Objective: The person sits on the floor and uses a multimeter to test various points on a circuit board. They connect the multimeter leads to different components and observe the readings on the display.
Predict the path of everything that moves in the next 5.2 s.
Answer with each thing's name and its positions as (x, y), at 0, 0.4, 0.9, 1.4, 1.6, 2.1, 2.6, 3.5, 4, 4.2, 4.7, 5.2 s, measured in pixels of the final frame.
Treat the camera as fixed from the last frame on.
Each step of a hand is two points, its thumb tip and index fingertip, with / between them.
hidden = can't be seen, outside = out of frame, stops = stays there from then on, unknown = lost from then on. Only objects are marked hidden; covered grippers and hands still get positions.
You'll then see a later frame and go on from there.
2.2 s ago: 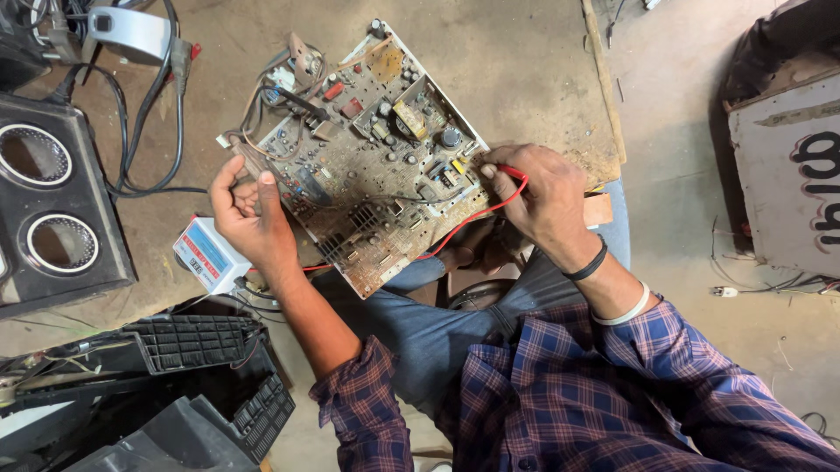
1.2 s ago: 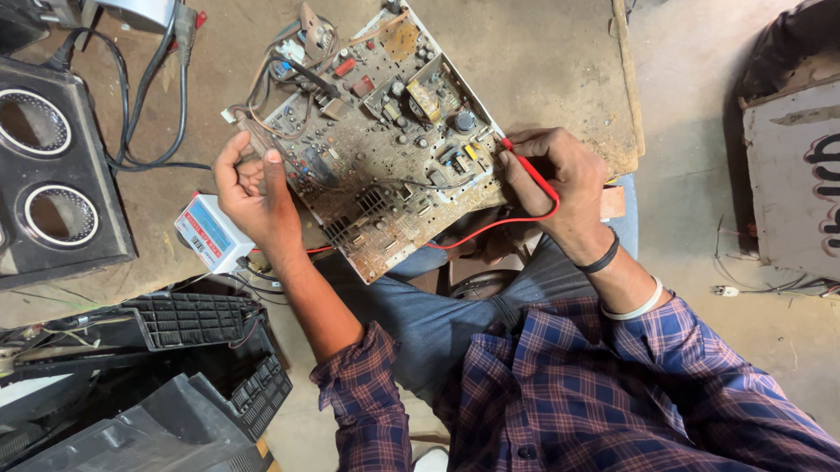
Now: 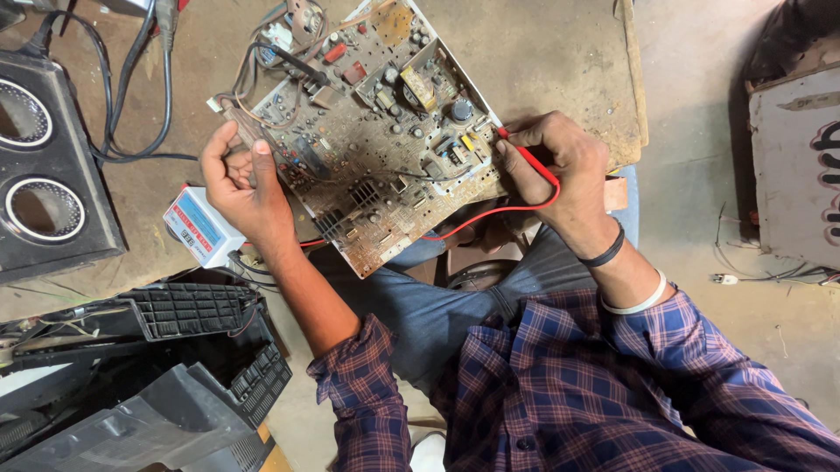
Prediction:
red test probe with lead: (529, 157) (524, 188) (521, 198) (539, 227) (541, 242) (534, 245) (537, 228) (533, 251) (532, 292) (537, 295) (527, 298) (565, 319)
left hand: (262, 143)/(229, 126) (259, 172)/(226, 157) (260, 179)/(226, 163) (271, 203)/(241, 188) (269, 219)/(235, 204) (261, 222)/(228, 208) (263, 219)/(231, 203) (260, 249)/(228, 237) (246, 277)/(212, 264) (242, 281)/(208, 266) (228, 287)/(192, 272) (234, 316)/(203, 302)
right hand: (502, 145)/(523, 147) (498, 176)/(516, 179) (496, 187)/(510, 186) (514, 211)/(531, 212) (515, 227)/(531, 230) (506, 232)/(525, 234) (511, 214)/(516, 199) (493, 239)/(500, 224) (485, 278)/(492, 265) (494, 284)/(500, 270) (481, 287)/(486, 272) (523, 319)/(520, 302)

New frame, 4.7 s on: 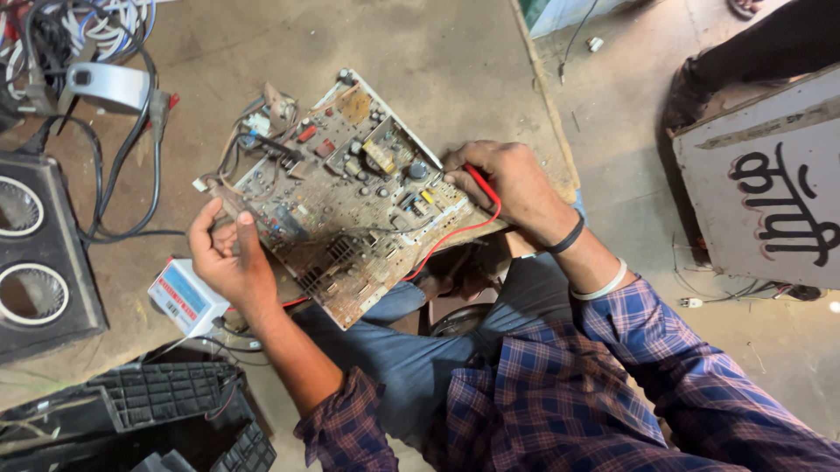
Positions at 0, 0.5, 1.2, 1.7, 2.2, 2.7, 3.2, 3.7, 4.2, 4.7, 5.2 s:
red test probe with lead: (482, 184) (509, 190) (581, 254) (597, 258) (609, 250) (603, 262) (614, 267) (618, 253) (631, 259) (652, 250) (647, 228)
left hand: (246, 216)/(216, 205) (253, 232)/(227, 224) (241, 248)/(201, 235) (270, 238)/(231, 223) unknown
right hand: (448, 178)/(451, 169) (479, 191)/(476, 183) (535, 256)/(532, 236) (558, 265)/(551, 243) (581, 253)/(571, 232) (573, 261)/(568, 246) (586, 263)/(572, 243) (593, 251)/(579, 230) (609, 259)/(595, 242) (630, 266)/(611, 231) (622, 236)/(609, 211)

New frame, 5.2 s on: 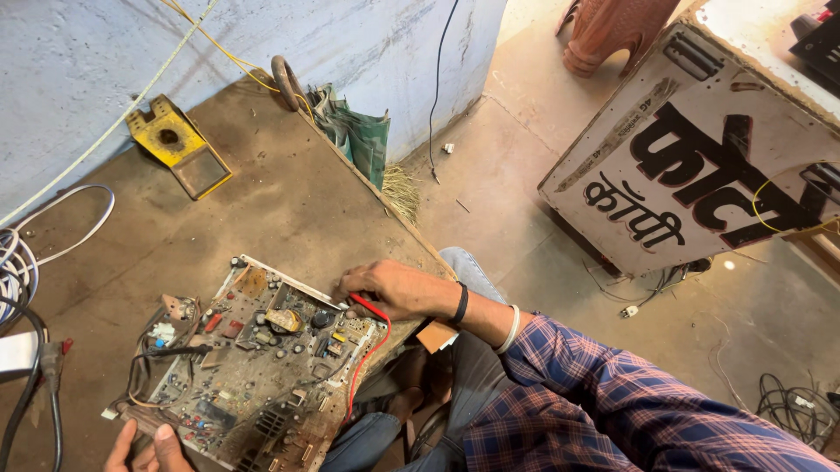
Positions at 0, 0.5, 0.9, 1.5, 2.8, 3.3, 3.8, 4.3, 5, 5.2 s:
red test probe with lead: (369, 305) (373, 306) (365, 309) (362, 319) (366, 325) (368, 337) (361, 365) (313, 352) (293, 358) (292, 361)
left hand: (162, 415)/(124, 421) (164, 403)/(123, 405) (162, 425)/(122, 429) (167, 452)/(134, 455) (163, 453)/(130, 450) (182, 449)/(156, 444) (178, 418)/(153, 416) (170, 414)/(144, 412) (154, 420)/(127, 417) (149, 425)/(123, 422)
right hand: (347, 320)/(337, 304) (353, 321)/(344, 306) (358, 325)/(348, 312) (351, 341)/(341, 323) (333, 347)/(334, 332) (361, 365)/(346, 328) (340, 374)/(343, 361) (296, 364)/(294, 358) (276, 373)/(272, 367) (273, 376)/(272, 370)

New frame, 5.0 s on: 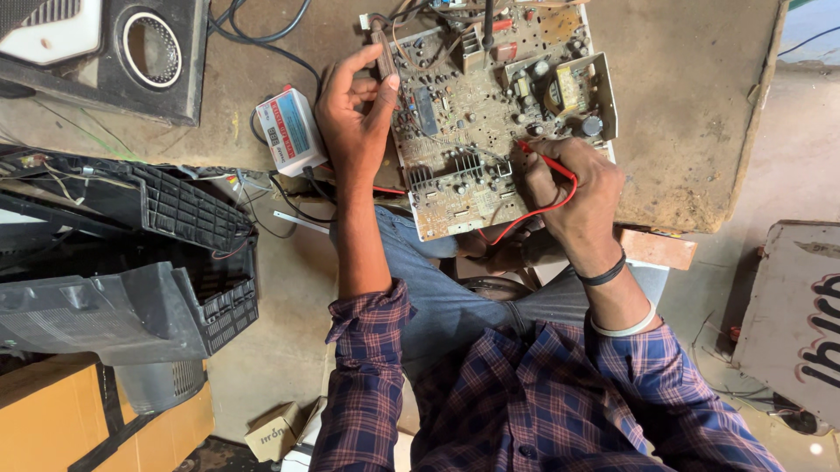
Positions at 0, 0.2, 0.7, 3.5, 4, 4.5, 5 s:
red test probe with lead: (550, 161) (547, 163) (550, 179) (642, 209) stops
left hand: (395, 78)/(378, 48) (389, 79)/(373, 50) (392, 87)/(372, 60) (559, 229)/(533, 189) (692, 287)/(674, 233) (710, 242)/(655, 202) (766, 258)/(737, 184)
right hand: (537, 161)/(538, 150) (532, 160)/(535, 152) (536, 177)/(542, 157) unknown

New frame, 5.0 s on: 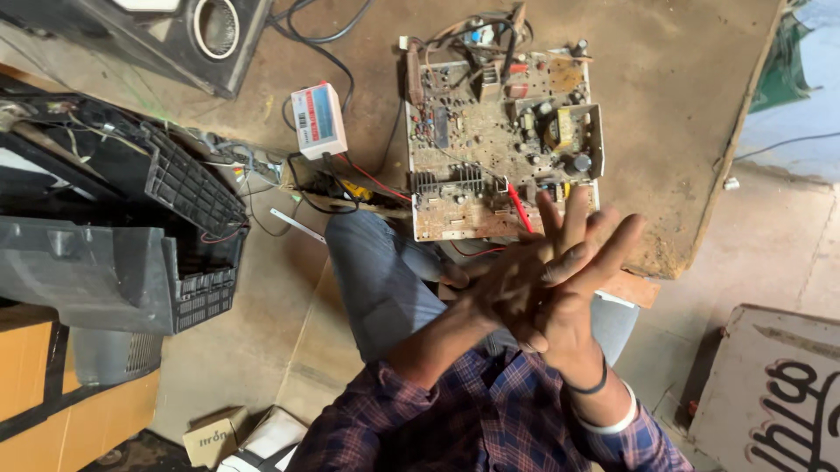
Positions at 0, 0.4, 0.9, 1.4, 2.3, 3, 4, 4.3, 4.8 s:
red test probe with lead: (518, 207) (518, 207) (527, 207) (566, 234) (585, 170) (564, 203) (564, 209) (564, 216) (572, 211)
small white and blue digital tester: (318, 119) (318, 119) (318, 119) (318, 119) (318, 119) (368, 124) stops
left hand: (605, 258)/(581, 183) (474, 181)/(443, 127) (501, 180)/(495, 150) (521, 184)/(521, 142) (520, 171)/(526, 148) (511, 164)/(518, 140) (517, 174)/(524, 152) (515, 183)/(523, 160) (522, 170)/(530, 145)
right hand: (552, 279)/(647, 224) (525, 234)/(536, 208) (533, 230)/(545, 194) (566, 244)/(575, 215) (584, 170)/(589, 148) (556, 185)/(552, 170) (550, 193)/(556, 188) (549, 200)/(556, 196) (550, 190)/(558, 188)

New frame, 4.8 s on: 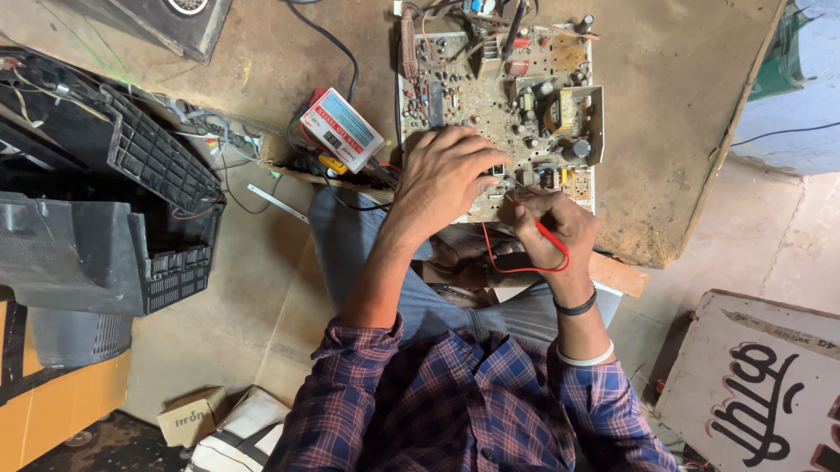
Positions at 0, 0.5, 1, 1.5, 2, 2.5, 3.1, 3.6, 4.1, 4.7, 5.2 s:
red test probe with lead: (543, 231) (531, 221) (533, 216) (539, 215) (538, 218) (518, 203) (524, 204) (561, 207) stops
left hand: (493, 185)/(503, 159) (492, 172)/(502, 145) (493, 168)/(504, 141) (489, 170)/(498, 142) (490, 165)/(503, 138) (477, 156)/(490, 129) (472, 152)/(484, 125) (480, 150)/(494, 124) (489, 152)/(503, 124) stops
right hand: (522, 207)/(530, 205) (509, 195)/(520, 196) (511, 190)/(524, 192) (522, 190)/(533, 195) (518, 191)/(531, 194) (499, 181)/(510, 183) (509, 185)/(519, 184) (547, 192)/(561, 188) (537, 188)/(547, 187) stops

